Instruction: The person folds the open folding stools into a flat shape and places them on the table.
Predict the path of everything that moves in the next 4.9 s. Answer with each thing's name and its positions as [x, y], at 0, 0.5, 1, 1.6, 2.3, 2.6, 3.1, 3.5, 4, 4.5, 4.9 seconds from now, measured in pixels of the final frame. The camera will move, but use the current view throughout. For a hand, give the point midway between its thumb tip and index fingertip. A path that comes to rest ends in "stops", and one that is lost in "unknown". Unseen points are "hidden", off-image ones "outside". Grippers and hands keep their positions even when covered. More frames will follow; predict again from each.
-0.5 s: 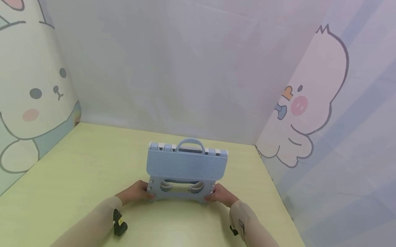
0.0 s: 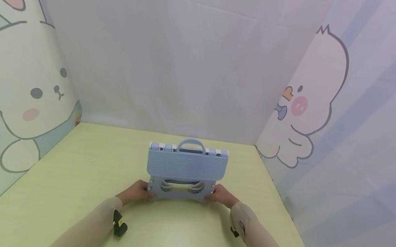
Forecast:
left hand: [154, 198] [151, 196] [150, 195] [150, 196] [150, 196] [150, 196] [150, 197] [148, 194] [148, 188] stops
right hand: [205, 199] [207, 200] [207, 200] [206, 200] [206, 200] [207, 201] [207, 201] [212, 192] [208, 195] stops

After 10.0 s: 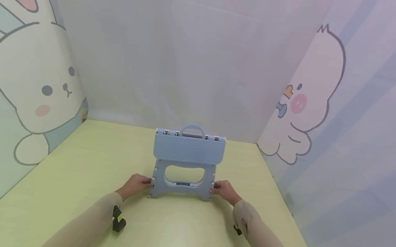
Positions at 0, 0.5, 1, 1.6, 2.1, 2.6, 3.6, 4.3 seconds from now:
left hand: [151, 188] [151, 189] [150, 191] [150, 194] stops

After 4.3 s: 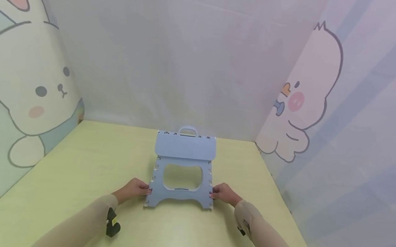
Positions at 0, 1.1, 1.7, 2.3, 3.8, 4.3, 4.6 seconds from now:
light blue folding stool: [183, 167] [183, 168] [183, 170] [182, 171] [180, 176] stops

